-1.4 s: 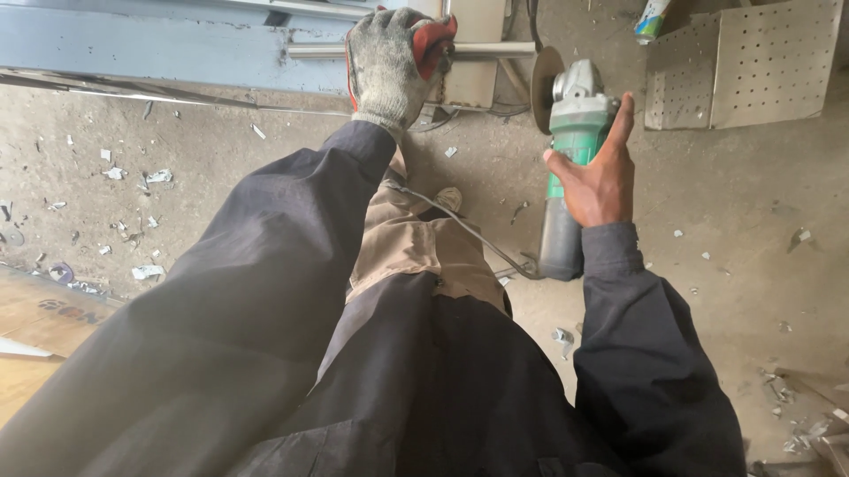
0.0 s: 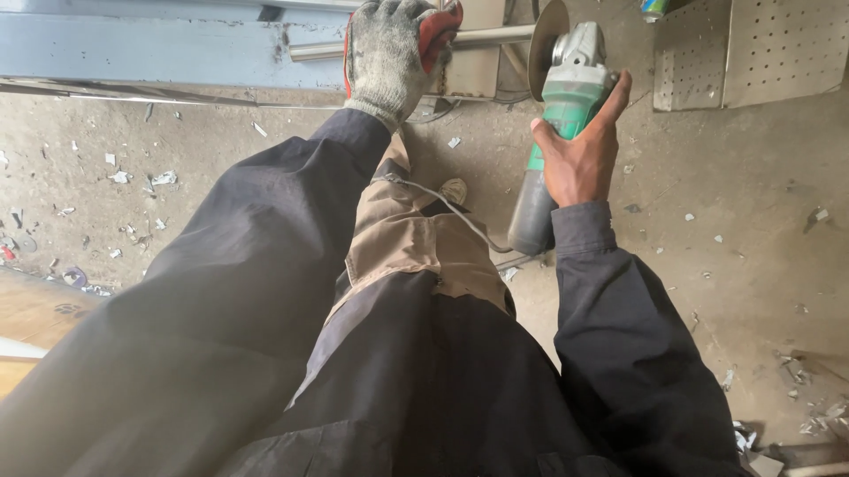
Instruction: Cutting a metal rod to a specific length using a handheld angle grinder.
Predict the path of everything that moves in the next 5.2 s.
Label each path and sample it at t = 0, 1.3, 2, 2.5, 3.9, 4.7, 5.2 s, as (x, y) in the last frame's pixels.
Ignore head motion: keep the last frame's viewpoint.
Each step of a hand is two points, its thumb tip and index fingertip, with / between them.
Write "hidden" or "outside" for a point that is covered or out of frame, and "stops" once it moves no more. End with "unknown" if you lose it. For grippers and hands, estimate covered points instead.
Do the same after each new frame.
green angle grinder: (560, 133) (546, 146) (548, 138) (544, 128) (488, 145) (487, 160) (511, 199)
longer metal rod: (413, 42) (415, 44) (419, 45) (420, 39) outside hidden hidden
left hand: (446, 27)/(455, 17) (440, 41)/(447, 13) (441, 31)/(444, 24) (440, 30)/(446, 17) outside outside outside
right hand: (541, 122)/(628, 74) (531, 126)/(611, 94) (531, 119)/(613, 89) (529, 111)/(608, 83) (475, 112)/(569, 82) (474, 126)/(560, 96) (497, 171)/(576, 129)

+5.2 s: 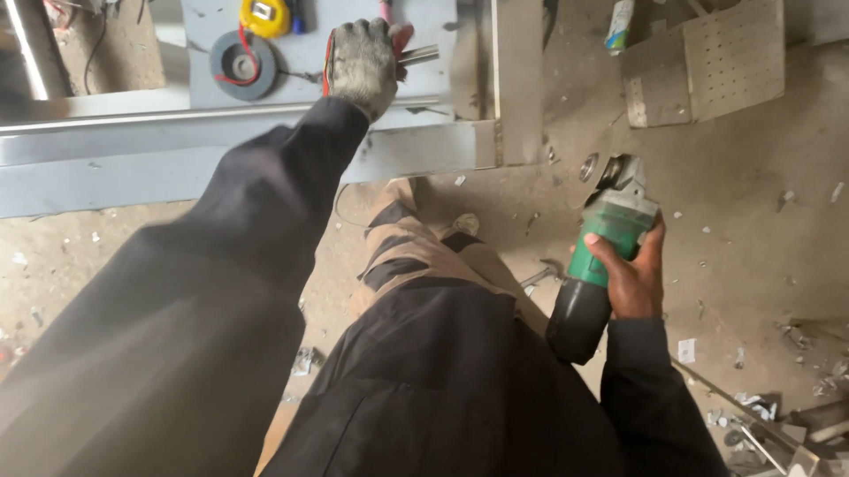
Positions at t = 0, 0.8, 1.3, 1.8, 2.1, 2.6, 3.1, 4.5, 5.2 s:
green angle grinder: (604, 254) (636, 213) (622, 209) (616, 206) (625, 214) (617, 209) (613, 204) stops
short metal rod: (403, 58) (594, 148) (590, 158) (588, 164) (613, 175) (591, 165) (589, 169) (596, 159) (590, 161)
left hand: (403, 67)/(397, 49) (527, 136)/(541, 116) (532, 139)/(550, 113) (531, 137)/(545, 115) (534, 130)/(544, 114) (522, 138)/(522, 100) (528, 133)/(534, 124) (529, 128)/(541, 106) (526, 128)/(539, 106)
right hand: (594, 237)/(643, 196) (626, 207)/(642, 155) (614, 206)/(620, 161) (606, 203)/(617, 155) (618, 207)/(625, 165) (610, 206)/(627, 155) (605, 200)/(625, 148) (606, 197)/(627, 145) (602, 197)/(617, 148)

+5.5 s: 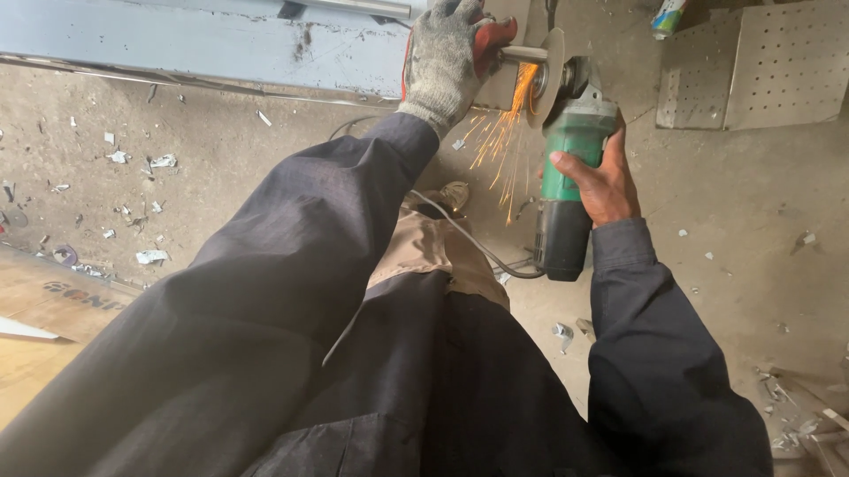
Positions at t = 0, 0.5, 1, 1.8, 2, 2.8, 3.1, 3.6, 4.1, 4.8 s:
short metal rod: (494, 50) (485, 23) (495, 50) (490, 54) (490, 55) (497, 52) (495, 50) (497, 50) (501, 52) (505, 50)
left hand: (496, 53)/(514, 24) (495, 55)/outside (504, 55)/(503, 34) (524, 33)/(493, 53) (515, 36)/(495, 49) (507, 36)/(522, 35) (499, 27)/(525, 36) (509, 31)/(525, 38) (510, 55)/(526, 33) (508, 38)/(522, 27)
right hand: (559, 152)/(601, 98) (562, 165)/(590, 119) (563, 159)/(602, 103) (559, 156)/(595, 98) (556, 156)/(598, 99) (569, 162)/(602, 106) (565, 158)/(605, 99) (563, 155)/(593, 101) (556, 162)/(601, 122) (559, 150)/(648, 92)

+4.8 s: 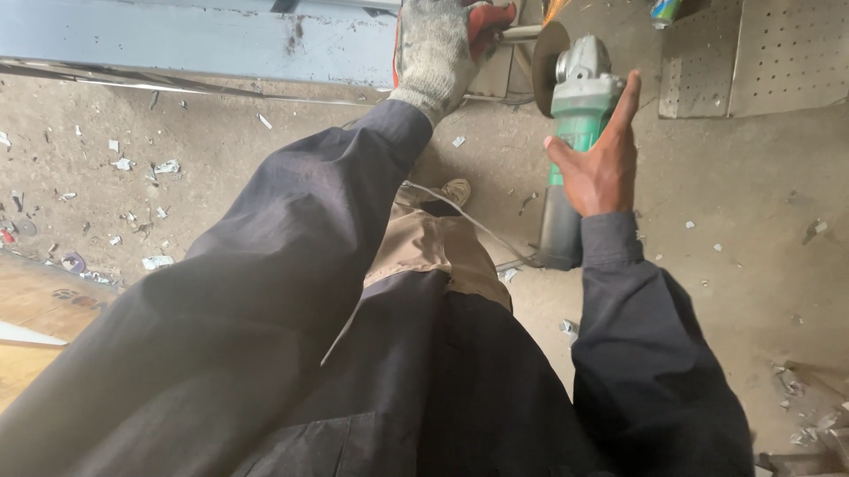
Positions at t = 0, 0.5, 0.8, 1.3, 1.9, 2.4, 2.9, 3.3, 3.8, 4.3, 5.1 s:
green angle grinder: (574, 143) (580, 121) (566, 132) (568, 124) (569, 131) (578, 119) (567, 116) (556, 135) (568, 108) (554, 140) (548, 129)
left hand: (495, 23)/(508, 12) (496, 41)/(507, 15) (500, 27)/(494, 9) (501, 12)/(508, 15) (495, 12)/(515, 12) (500, 60)/(523, 12) (492, 27)/(477, 11) (488, 37)/outside (493, 19)/(479, 9) (483, 31)/outside (479, 31)/(466, 6)
right hand: (552, 137)/(639, 73) (557, 112)/(655, 51) (546, 124)/(636, 76) (548, 112)/(641, 61) (555, 117)/(647, 77) (560, 107)/(655, 68) (546, 102)/(643, 57) (540, 118)/(626, 87) (549, 93)/(647, 44) (537, 123)/(624, 87) (532, 114)/(618, 77)

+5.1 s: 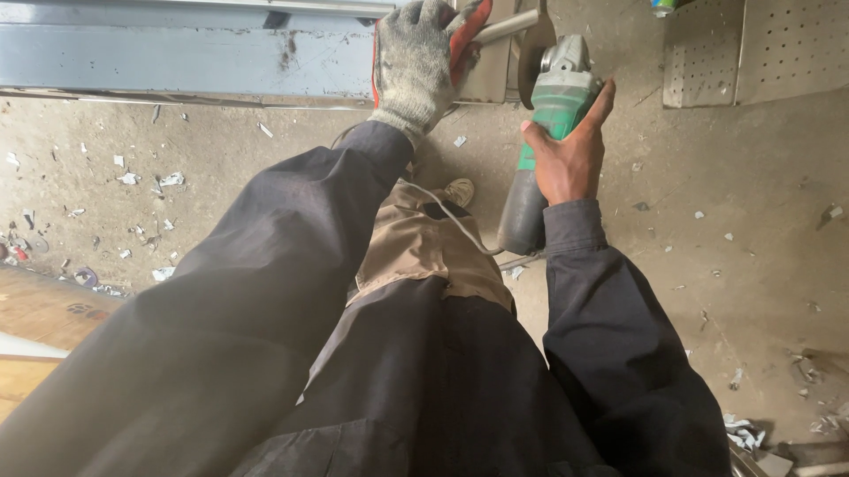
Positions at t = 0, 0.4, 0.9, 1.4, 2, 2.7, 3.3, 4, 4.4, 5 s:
green angle grinder: (548, 136) (554, 133) (565, 167) (590, 168) (586, 170) (575, 153) (572, 151) (578, 159) (570, 155) (567, 149)
short metal rod: (487, 34) (487, 42) (468, 63) (470, 47) (480, 43) (479, 46) (478, 46) (479, 41) stops
left hand: (473, 42)/(458, 18) (477, 37)/(490, 3) (473, 38)/(507, 4) (472, 65)/(473, 40) (489, 54)/(496, 29) (495, 30)/(503, 30) (494, 29)/(495, 34) (477, 25)/(505, 19) (479, 29)/(506, 13) (498, 11)/(478, 39)
right hand: (530, 122)/(617, 82) (538, 118)/(629, 79) (548, 148)/(636, 117) (578, 155)/(643, 101) (573, 156)/(613, 90) (560, 143)/(596, 76) (557, 145)/(596, 76) (563, 149)/(592, 90) (553, 144)/(592, 80) (552, 140)/(590, 77)

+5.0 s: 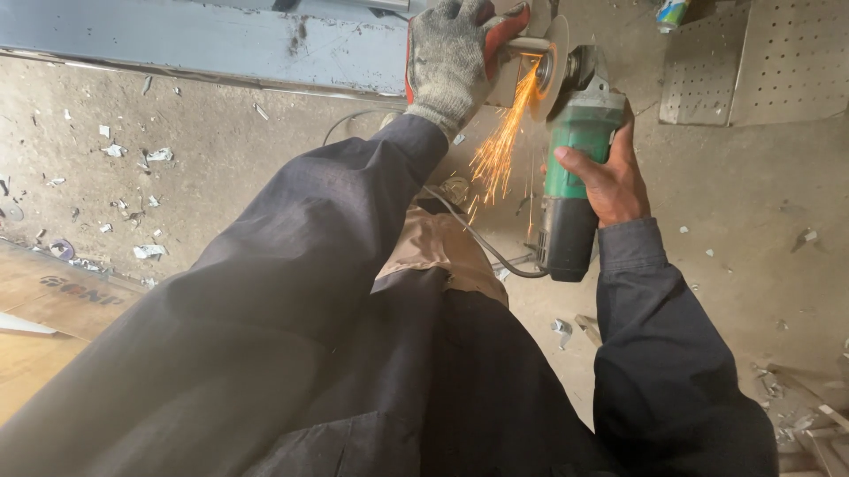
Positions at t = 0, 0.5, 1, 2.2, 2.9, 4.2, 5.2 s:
green angle grinder: (577, 159) (575, 160) (578, 166) (591, 138) (585, 136) (568, 145) (567, 132)
short metal rod: (499, 41) (499, 43) (500, 45) (499, 44) (509, 32) (510, 31) (508, 18)
left hand: (523, 16)/(500, 42) (504, 34)/(532, 15) (515, 32)/(530, 21) (501, 55)/(506, 43) (501, 46)/(518, 7) (499, 49)/outside (475, 41)/outside
right hand: (564, 150)/(606, 90) (561, 152)/(600, 93) (566, 156)/(607, 98) (569, 127)/(663, 63) (568, 122)/(665, 75) (551, 131)/(641, 98) (550, 114)/(646, 78)

